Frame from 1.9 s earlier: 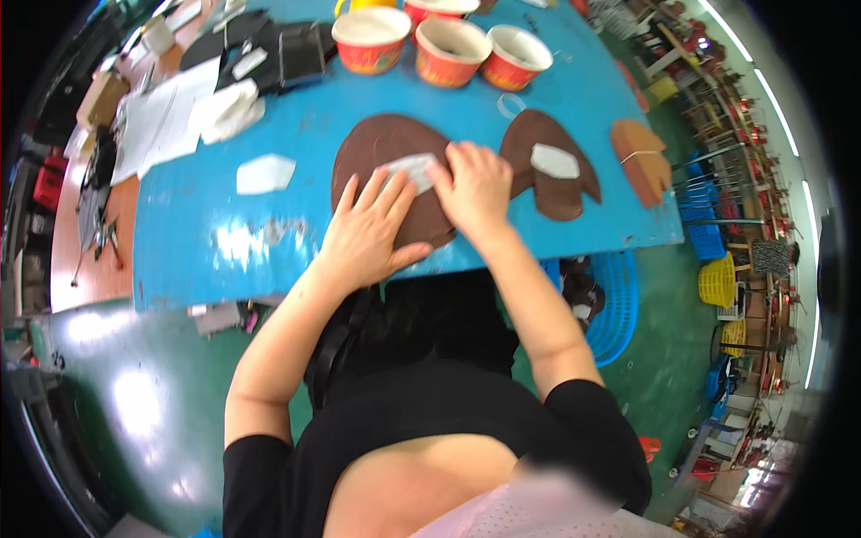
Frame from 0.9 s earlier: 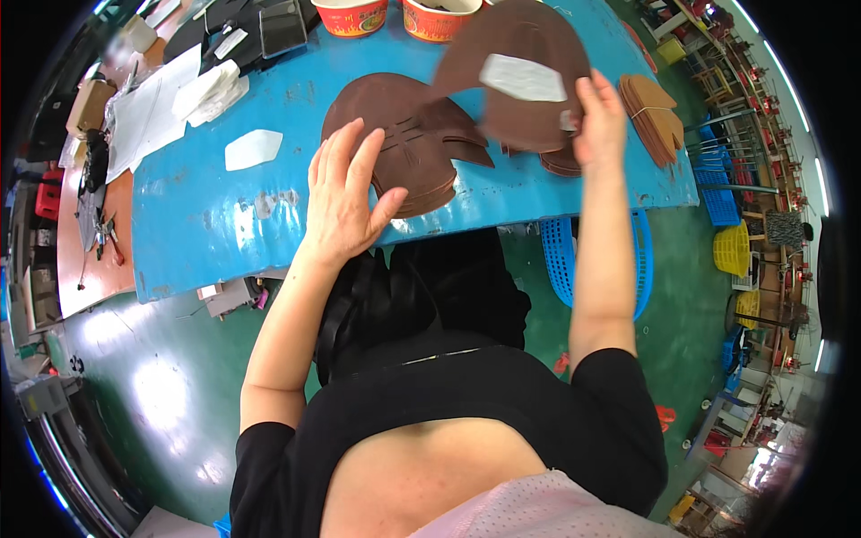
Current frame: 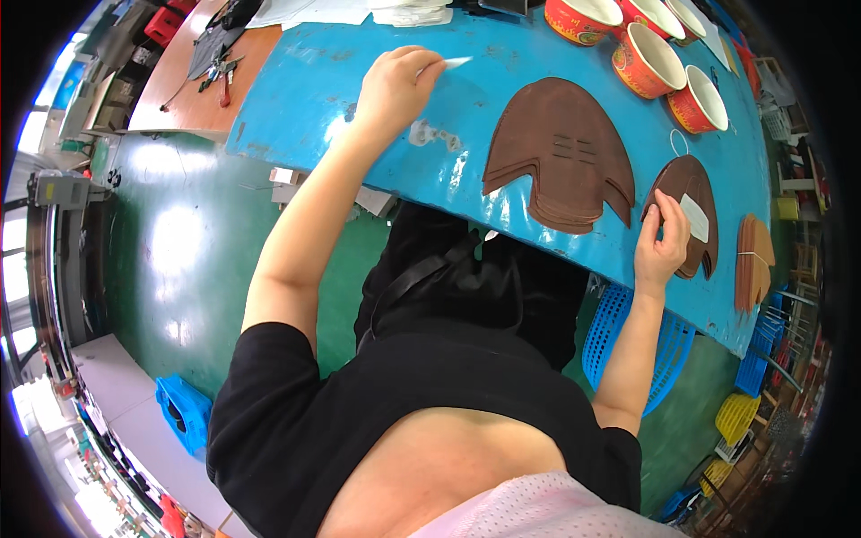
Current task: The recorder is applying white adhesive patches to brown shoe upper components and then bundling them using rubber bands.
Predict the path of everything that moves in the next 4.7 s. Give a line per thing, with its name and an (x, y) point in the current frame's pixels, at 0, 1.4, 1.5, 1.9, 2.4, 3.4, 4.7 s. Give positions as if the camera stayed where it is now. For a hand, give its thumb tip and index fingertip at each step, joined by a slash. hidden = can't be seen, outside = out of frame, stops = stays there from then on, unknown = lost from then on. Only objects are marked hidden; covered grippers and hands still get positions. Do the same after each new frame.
white adhesive patch: (452, 63) (564, 180) (546, 207) (554, 198) (559, 180) (567, 189) (547, 185)
left hand: (447, 73)/(444, 63) (542, 202)/(560, 164) (558, 211)/(574, 178) (556, 206)/(574, 176) (551, 204)/(579, 183) (556, 204)/(565, 186) (532, 167)/(532, 167)
right hand: (654, 208)/(660, 192) (585, 184)/(607, 174) (574, 190)/(600, 179) (586, 196)/(603, 182) (577, 198)/(599, 184) (573, 197)/(599, 184) (570, 191)/(564, 190)

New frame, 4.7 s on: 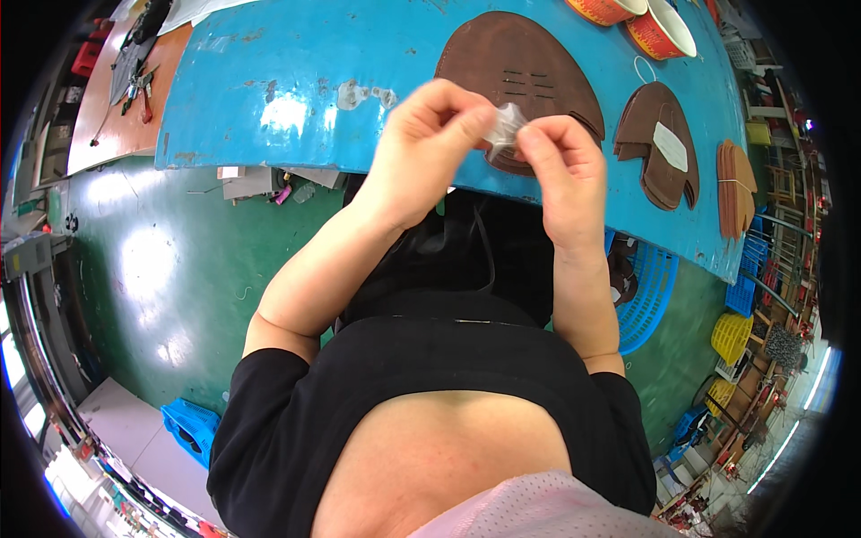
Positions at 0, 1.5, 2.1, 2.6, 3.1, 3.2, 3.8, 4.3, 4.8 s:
brown shoe upper: (521, 78) (521, 78) (521, 78) (521, 78) (521, 78) (524, 82) (542, 87) (660, 142) (629, 131)
white adhesive patch: (506, 129) (537, 88) (555, 94) (531, 79) (528, 84) (526, 83) (538, 88) (662, 148) hidden
left hand: (485, 110)/(485, 111) (507, 70)/(499, 69) (522, 99)/(533, 58) (519, 165)/(525, 88) (482, 153)/(461, 76) (475, 146)/(449, 75) (458, 138)/(447, 76) (456, 138)/(444, 75) (468, 144)/(457, 85)
right hand: (533, 132)/(526, 131) (555, 80)/(565, 84) (584, 101)/(573, 68) (572, 137)/(547, 99) (574, 102)/(598, 104) (565, 102)/(594, 105) (571, 106)/(590, 105) (696, 167)/(707, 167) outside

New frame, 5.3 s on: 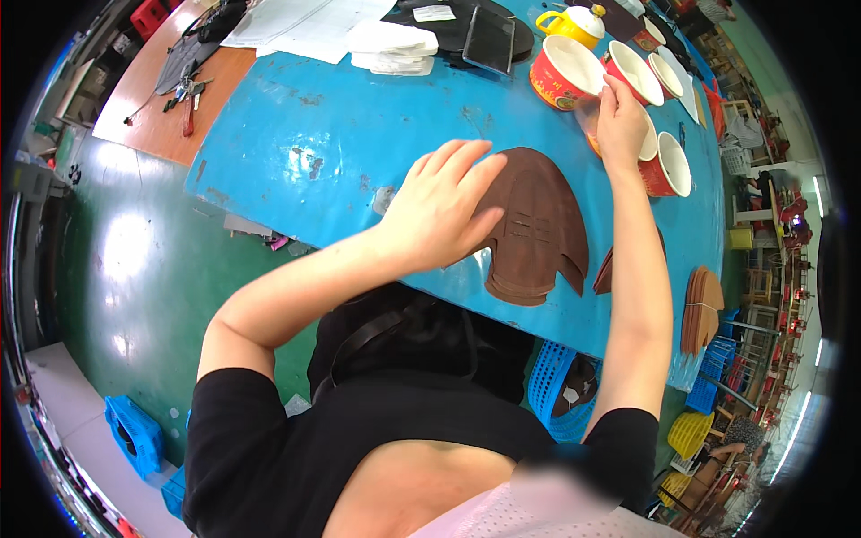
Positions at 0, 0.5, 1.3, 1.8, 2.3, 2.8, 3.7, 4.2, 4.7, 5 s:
left hand: (487, 213)/(500, 158) (409, 135)/(414, 103) (382, 54)/(383, 25) (390, 42)/(387, 39) (390, 38)/(384, 37) (389, 31)/(391, 30) (393, 40)/(388, 38) stops
right hand: (606, 83)/(605, 74) (623, 10)/(620, 18) (554, 45)/(555, 63) (576, 48)/(568, 46) (598, 37)/(603, 26) (604, 39)/(608, 28) (607, 42)/(610, 31) (658, 57)/(656, 45) (625, 66)/(623, 57) (617, 65)/(609, 55)

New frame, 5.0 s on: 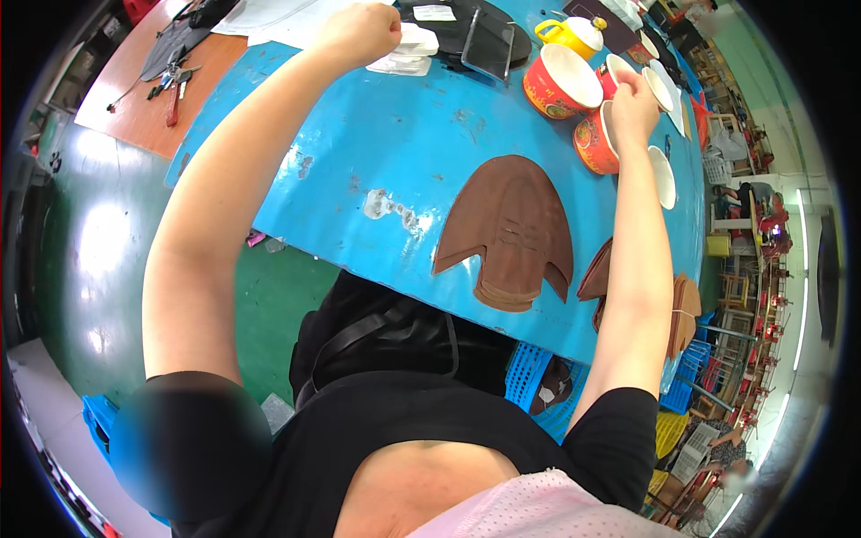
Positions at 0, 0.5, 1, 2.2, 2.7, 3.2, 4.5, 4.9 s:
white adhesive patch: hidden (411, 34) (465, 59) (527, 279) (521, 266) (516, 288) (529, 280) (529, 284)
left hand: (387, 34)/(384, 34) (396, 39)/(388, 34) (468, 144)/(468, 77) (494, 300)/(530, 276) (489, 302)/(522, 271) (499, 301)/(507, 280) (498, 290)/(499, 284) (501, 288)/(502, 287)
right hand: (616, 79)/(609, 69) (419, 31)/(415, 20) (518, 81)/(528, 70) (522, 306)/(547, 294) (522, 295)/(543, 283) (517, 300)/(544, 284) (506, 298)/(535, 293) (509, 301)/(535, 297)

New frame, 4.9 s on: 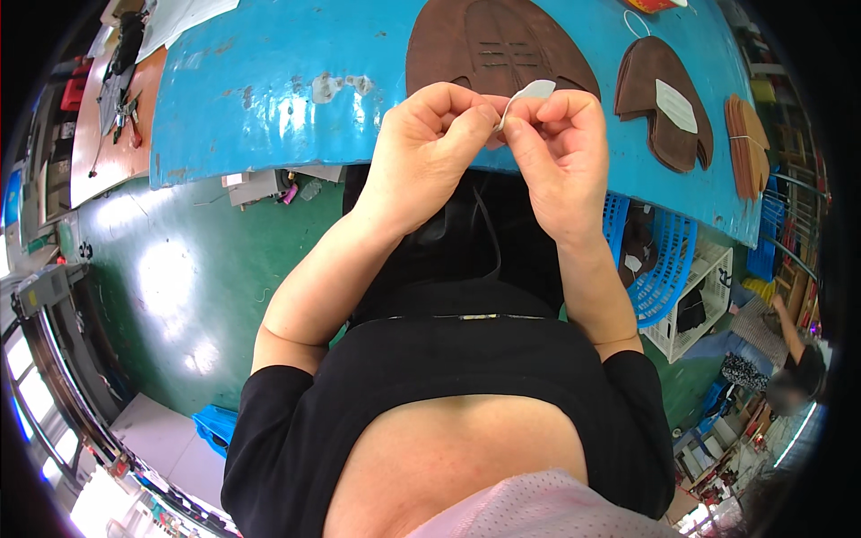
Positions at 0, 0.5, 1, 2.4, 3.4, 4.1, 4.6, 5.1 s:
white adhesive patch: (527, 95) (528, 99) (505, 115) (505, 106) (513, 54) (536, 72) (555, 26) (508, 49)
white backing paper: hidden hidden (520, 93) (610, 117) hidden hidden hidden hidden
left hand: (491, 111)/(497, 113) (494, 111)/(501, 114) (478, 97)/(491, 103) (452, 85)/(463, 97) (457, 39)/(487, 38) (462, 62)/(483, 67) (522, 4)/(512, 13) (491, 46)/(462, 46)
right hand: (511, 126)/(542, 110) (513, 129)/(542, 108) (532, 117)/(547, 99) (653, 135)/(660, 122) (554, 87)/(569, 65) (556, 77)/(554, 68) (590, 33)/(579, 23) (538, 43)/(545, 44)

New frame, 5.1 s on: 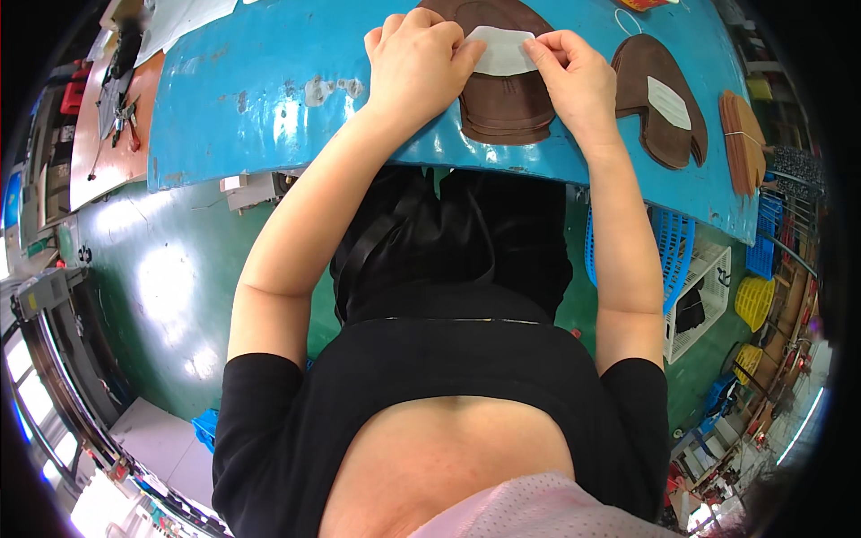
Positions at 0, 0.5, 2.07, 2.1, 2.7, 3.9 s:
brown shoe upper: (500, 56) (500, 56) (483, 51) (486, 51) (515, 46) (663, 105)
white adhesive patch: (502, 51) (505, 54) (501, 55) (502, 54) (531, 60) (671, 106)
left hand: (485, 47)/(456, 48) (492, 54)/(481, 3) (499, 127)/(494, 48) (495, 126)/(490, 47) (485, 109)/(489, 38) (502, 97)/(481, 46)
right hand: (531, 45)/(539, 46) (538, 48)/(548, 25) (515, 44)/(540, 34) (511, 42)/(538, 34) (527, 52)/(532, 47) (551, 33)/(563, 19)

